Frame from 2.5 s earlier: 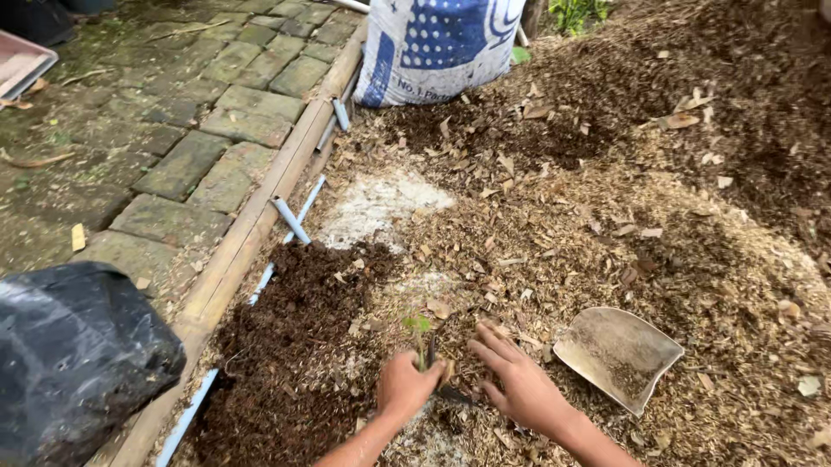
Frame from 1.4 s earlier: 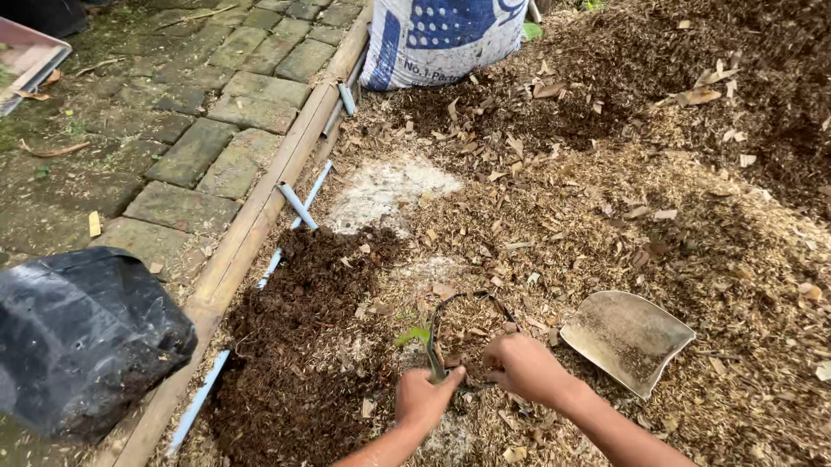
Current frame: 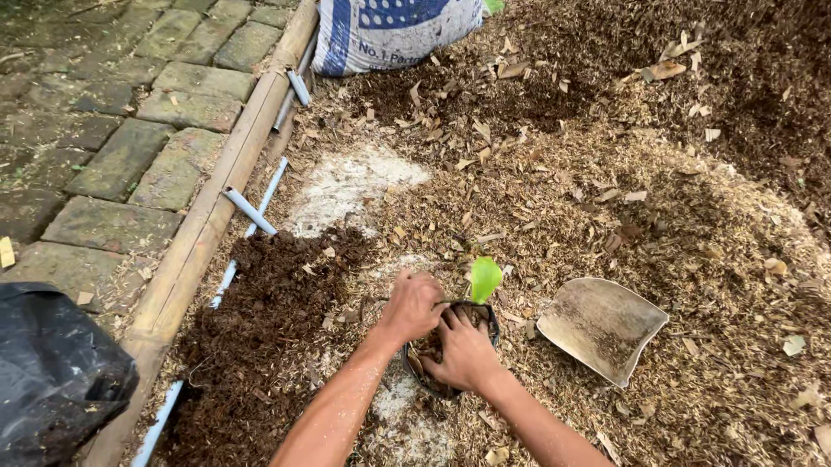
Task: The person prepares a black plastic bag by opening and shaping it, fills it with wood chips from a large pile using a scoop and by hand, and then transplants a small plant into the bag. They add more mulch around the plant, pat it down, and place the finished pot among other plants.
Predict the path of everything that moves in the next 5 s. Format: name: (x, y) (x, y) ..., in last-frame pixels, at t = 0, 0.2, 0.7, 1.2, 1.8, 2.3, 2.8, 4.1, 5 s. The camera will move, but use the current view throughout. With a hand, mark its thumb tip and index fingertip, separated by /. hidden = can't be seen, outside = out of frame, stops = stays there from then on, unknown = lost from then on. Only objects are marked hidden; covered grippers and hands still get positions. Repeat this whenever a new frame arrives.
black plastic planting bag: (449, 350) (453, 351) (464, 359) (478, 366) (474, 356) stops
small single-leaf seedling: (482, 283) (451, 261) (382, 269) (428, 272) (429, 322) (441, 324) (421, 318) (460, 262) (476, 279)
left hand: (444, 305)/(443, 304) (447, 308)/(436, 296) (420, 328)/(428, 305) (479, 306)/(466, 289) (465, 346)/(459, 326) (459, 350)/(452, 329) (463, 351)/(454, 335) (453, 319)/(449, 299) (477, 339)/(476, 336)
right hand: (421, 362)/(440, 314) (431, 358)/(445, 323) (528, 342)/(537, 346) (464, 353)/(478, 319) (487, 345)/(482, 337) (497, 356)/(500, 320) (487, 387)/(488, 375) (466, 338)/(461, 326) (532, 377)/(540, 360)

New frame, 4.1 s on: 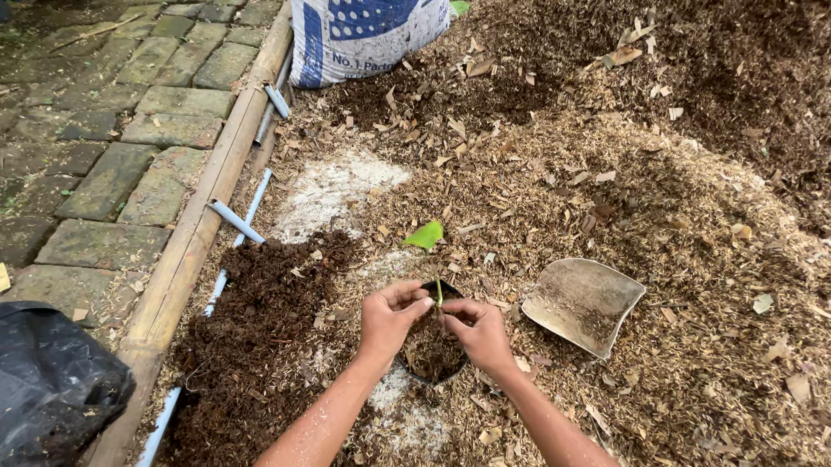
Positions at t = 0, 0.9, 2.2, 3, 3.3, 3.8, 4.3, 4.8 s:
black plastic planting bag: (432, 337) (432, 337) (442, 333) (441, 339) (441, 323) (439, 311) (439, 323) (440, 315)
small single-leaf seedling: (428, 246) (448, 263) (448, 268) (458, 264) (458, 264) (458, 264) (434, 281) (436, 287)
left hand: (427, 302)/(422, 283) (456, 322)/(454, 319) (428, 330)/(443, 313) (447, 363)/(444, 321) (448, 360)/(433, 320) (465, 314)/(443, 289) (461, 315)/(448, 304) (459, 329)/(447, 315)
right hand: (444, 320)/(439, 310) (512, 355)/(520, 338) (437, 366)/(461, 330) (502, 453)/(497, 418) (539, 367)/(537, 345) (455, 276)/(451, 256) (444, 289)/(442, 252) (457, 281)/(451, 265)

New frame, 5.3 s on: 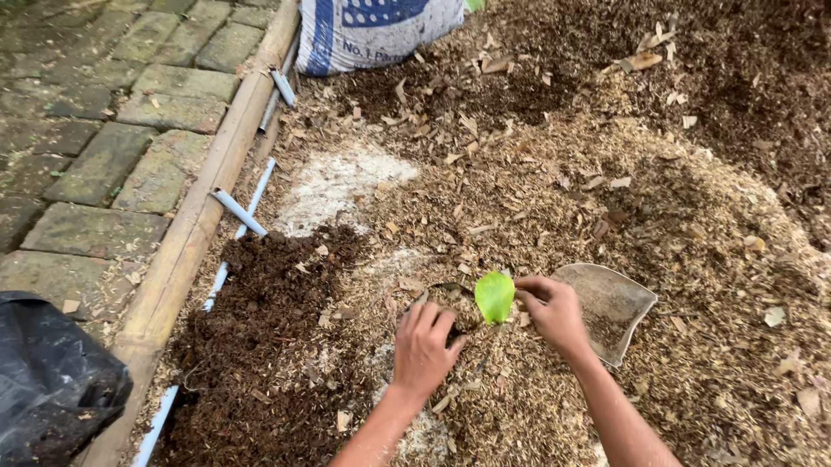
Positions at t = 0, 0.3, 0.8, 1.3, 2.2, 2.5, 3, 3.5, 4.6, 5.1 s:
left hand: (465, 337)/(454, 313) (473, 349)/(461, 310) (459, 341)/(450, 322) (455, 332)/(460, 317) (455, 350)/(423, 290) (470, 362)/(454, 296) (452, 362)/(429, 307) (423, 363)/(397, 338) (459, 356)/(461, 293) (447, 349)/(444, 306)
right hand: (525, 298)/(517, 289) (477, 413)/(512, 372) (468, 452)/(473, 427) (560, 420)/(558, 402) (477, 263)/(450, 269) (509, 295)/(499, 280) (439, 373)/(473, 330) (453, 385)/(444, 371) (451, 358)/(475, 297) (450, 354)/(461, 302)

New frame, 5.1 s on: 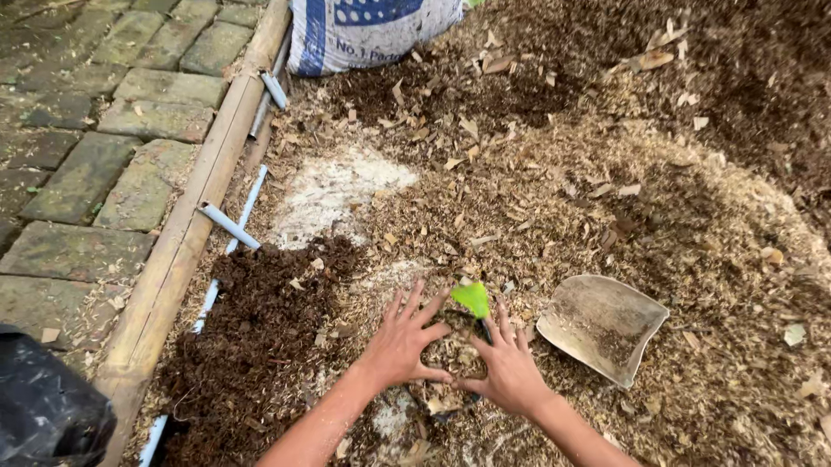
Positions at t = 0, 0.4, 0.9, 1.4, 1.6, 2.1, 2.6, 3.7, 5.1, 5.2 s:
reddish-brown bark chip: hidden hidden hidden hidden hidden hidden (398, 353) (398, 353) (391, 355) (357, 329)
left hand: (450, 380)/(446, 334) (464, 391)/(460, 318) (485, 402)/(446, 338) (391, 376)/(365, 351) (396, 382)/(386, 367) (403, 376)/(393, 342) (470, 397)/(474, 381) (462, 388)/(476, 377) (385, 358)/(388, 356) (356, 334)/(354, 327)
right hand: (453, 386)/(464, 329) (470, 395)/(476, 317) (453, 394)/(476, 346) (468, 409)/(459, 375) (426, 395)/(409, 363) (415, 414)/(408, 352) (499, 374)/(508, 391) (495, 389)/(494, 402) (523, 405)/(556, 388) (536, 414)/(575, 395)

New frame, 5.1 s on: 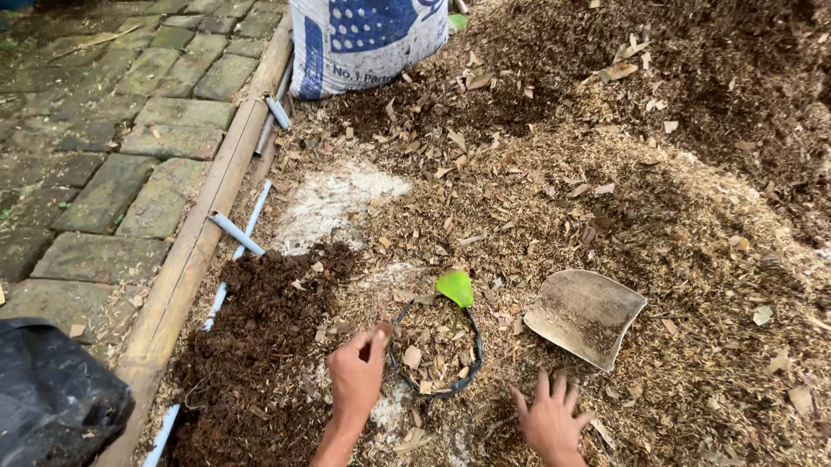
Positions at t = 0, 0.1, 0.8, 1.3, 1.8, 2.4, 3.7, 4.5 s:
black plastic planting bag: (435, 345) (435, 345) (435, 345) (436, 344) (443, 351) (439, 348) (439, 348) (513, 350)
small single-leaf seedling: (454, 289) (454, 289) (454, 289) (454, 289) (454, 289) (454, 289) (454, 289) (538, 283)
reddish-brown bark chip: (383, 330) (352, 307) (319, 305) (319, 305) (319, 305) (319, 305) (319, 305) hidden
left hand: (379, 338)/(383, 337) (352, 317)/(351, 312) (426, 368)/(414, 355) (472, 378)/(462, 379) (433, 367)/(412, 342) (428, 344)/(389, 314) (389, 317)/(378, 315) (466, 343)/(463, 331)
right hand: (514, 384)/(547, 368) (528, 392)/(565, 374) (533, 407)/(545, 382) (502, 332)/(498, 326) (459, 405)/(461, 364) (446, 395)/(441, 364) (500, 334)/(513, 331) (562, 335)/(558, 348)

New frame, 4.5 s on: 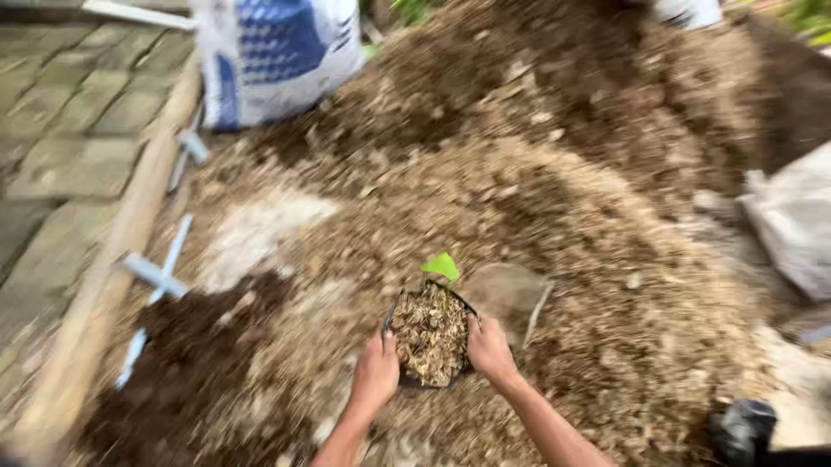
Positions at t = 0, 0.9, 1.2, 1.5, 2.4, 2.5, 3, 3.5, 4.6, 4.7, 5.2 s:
black plastic planting bag: (430, 335) outside outside outside outside outside outside outside outside outside outside
small single-leaf seedling: (440, 269) outside outside outside outside outside outside outside outside stops
left hand: (388, 339)/(384, 330) outside outside outside outside outside outside outside outside outside outside
right hand: (470, 315)/(469, 328) outside outside outside outside outside outside outside outside outside outside

